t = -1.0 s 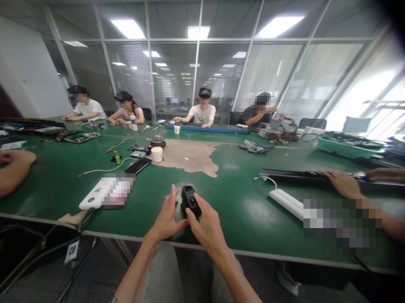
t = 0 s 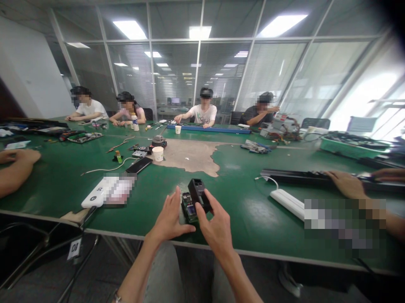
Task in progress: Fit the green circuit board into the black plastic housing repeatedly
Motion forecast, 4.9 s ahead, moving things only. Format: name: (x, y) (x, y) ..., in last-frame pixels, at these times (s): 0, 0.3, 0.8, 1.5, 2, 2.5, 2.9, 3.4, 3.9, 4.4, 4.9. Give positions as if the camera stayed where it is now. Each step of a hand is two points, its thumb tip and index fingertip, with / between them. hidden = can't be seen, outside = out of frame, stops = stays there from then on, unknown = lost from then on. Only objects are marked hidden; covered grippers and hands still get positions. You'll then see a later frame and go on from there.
black plastic housing: (199, 194) (220, 204) (226, 210) (190, 201) (188, 208) (206, 196) (228, 212) (227, 213) (215, 206) (192, 202) (189, 209)
left hand: (194, 229)/(179, 188) (194, 228)/(177, 187) (191, 226)/(177, 187) (191, 224)/(177, 188) (184, 220)/(178, 189) (194, 229)/(179, 188) (194, 227)/(177, 188) (194, 227)/(178, 188) (195, 226)/(178, 188) (192, 224)/(178, 188) (187, 222)/(178, 189)
right hand: (200, 206)/(205, 191) (219, 211)/(226, 199) (222, 214)/(229, 202) (190, 208)/(192, 192) (187, 217)/(194, 197) (206, 208)/(211, 192) (227, 216)/(233, 202) (226, 219)/(235, 203) (217, 215)/(222, 201) (192, 209)/(195, 193) (188, 215)/(193, 196)

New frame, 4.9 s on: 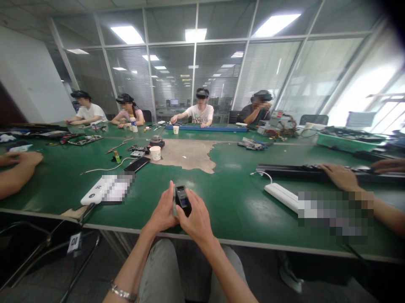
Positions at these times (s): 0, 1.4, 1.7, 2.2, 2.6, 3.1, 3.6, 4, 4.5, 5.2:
black plastic housing: (182, 201) (217, 204) (212, 202) (185, 197) (183, 199) (186, 194) (212, 201) (201, 194) (183, 196) (193, 188)
left hand: (181, 214)/(172, 183) (189, 220)/(176, 183) (189, 216)/(176, 182) (185, 215)/(174, 182) (182, 214)/(174, 182) (188, 217)/(174, 182) (189, 218)/(173, 182) (190, 219)/(177, 184) (183, 218)/(171, 188) (187, 222)/(174, 190)
right hand: (181, 206)/(186, 189) (214, 210)/(223, 196) (212, 206)/(218, 193) (186, 203)/(189, 190) (184, 207)/(186, 194) (188, 200)/(193, 186) (211, 208)/(218, 195) (202, 201)/(207, 188) (184, 202)/(189, 190) (192, 195)/(202, 185)

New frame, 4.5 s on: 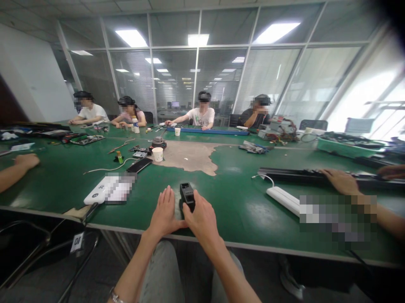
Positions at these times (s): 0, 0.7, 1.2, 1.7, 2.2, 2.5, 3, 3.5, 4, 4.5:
black plastic housing: (187, 198) (197, 190) (216, 205) (195, 196) (189, 200) (189, 202) (206, 196) (212, 203) (195, 196) (188, 198)
left hand: (186, 220)/(175, 190) (191, 224)/(178, 192) (193, 223)/(180, 193) (191, 219)/(184, 196) (185, 216)/(176, 186) (182, 215)/(177, 186) (193, 221)/(181, 191) (194, 221)/(182, 192) (192, 220)/(183, 194) (185, 216)/(179, 191)
right hand: (189, 204)/(193, 191) (197, 197)/(206, 187) (214, 210)/(224, 201) (194, 202)/(202, 192) (188, 206)/(195, 196) (188, 209)/(197, 198) (204, 201)/(213, 193) (210, 210)/(220, 203) (194, 201)/(201, 193) (188, 203)/(197, 196)

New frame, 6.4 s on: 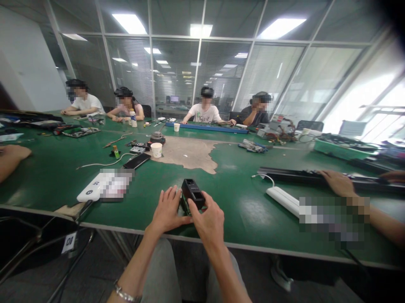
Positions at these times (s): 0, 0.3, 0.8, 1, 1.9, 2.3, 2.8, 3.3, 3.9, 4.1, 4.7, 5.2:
black plastic housing: (193, 194) (189, 201) (190, 202) (193, 193) (209, 198) (193, 194) (190, 202) (202, 192) (212, 202) (209, 196) (190, 199) (192, 204)
left hand: (191, 219)/(182, 191) (185, 214)/(179, 189) (183, 215)/(180, 190) (189, 218)/(181, 190) (195, 221)/(181, 190) (191, 219)/(181, 191) (184, 216)/(180, 191) (194, 223)/(181, 190) (195, 222)/(181, 189) (194, 222)/(182, 190) (189, 219)/(178, 187) (188, 220)/(178, 186)
right hand: (194, 200)/(201, 192) (189, 205)/(197, 196) (189, 208)/(197, 199) (193, 202)/(200, 193) (210, 204)/(216, 198) (192, 201)/(200, 192) (189, 211)/(199, 199) (202, 200)/(209, 192) (211, 208)/(221, 200) (209, 204)/(216, 196) (192, 204)/(198, 196) (191, 212)/(200, 201)

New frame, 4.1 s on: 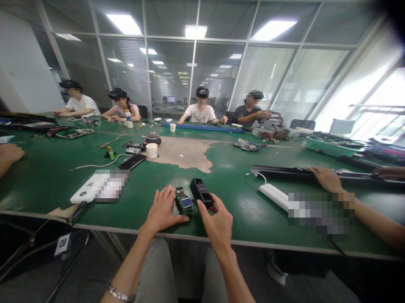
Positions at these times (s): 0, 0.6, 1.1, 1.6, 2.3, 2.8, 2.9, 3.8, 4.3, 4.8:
black plastic housing: (201, 194) (184, 197) (186, 202) (202, 191) (205, 203) (191, 195) (189, 194) (187, 203) (197, 190) (205, 201)
right hand: (202, 201)/(208, 194) (185, 202)/(191, 194) (185, 210)/(193, 199) (201, 201)/(210, 193) (203, 208)/(212, 200) (190, 201)/(197, 194) (188, 201)/(195, 194) (183, 211)/(198, 197) (197, 200)/(204, 190) (203, 207)/(215, 198)

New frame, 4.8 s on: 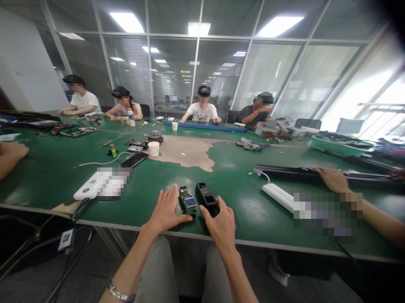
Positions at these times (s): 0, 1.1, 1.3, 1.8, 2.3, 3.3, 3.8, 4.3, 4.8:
black plastic housing: (207, 199) (188, 201) (188, 203) (189, 198) (205, 199) (190, 192) (189, 202) (189, 201) (206, 199)
right hand: (204, 205)/(217, 196) (188, 206)/(194, 198) (189, 209)/(195, 201) (189, 205)/(195, 196) (206, 205)/(212, 198) (192, 200)/(196, 194) (191, 209)/(196, 203) (190, 205)/(196, 197) (206, 204)/(212, 199)

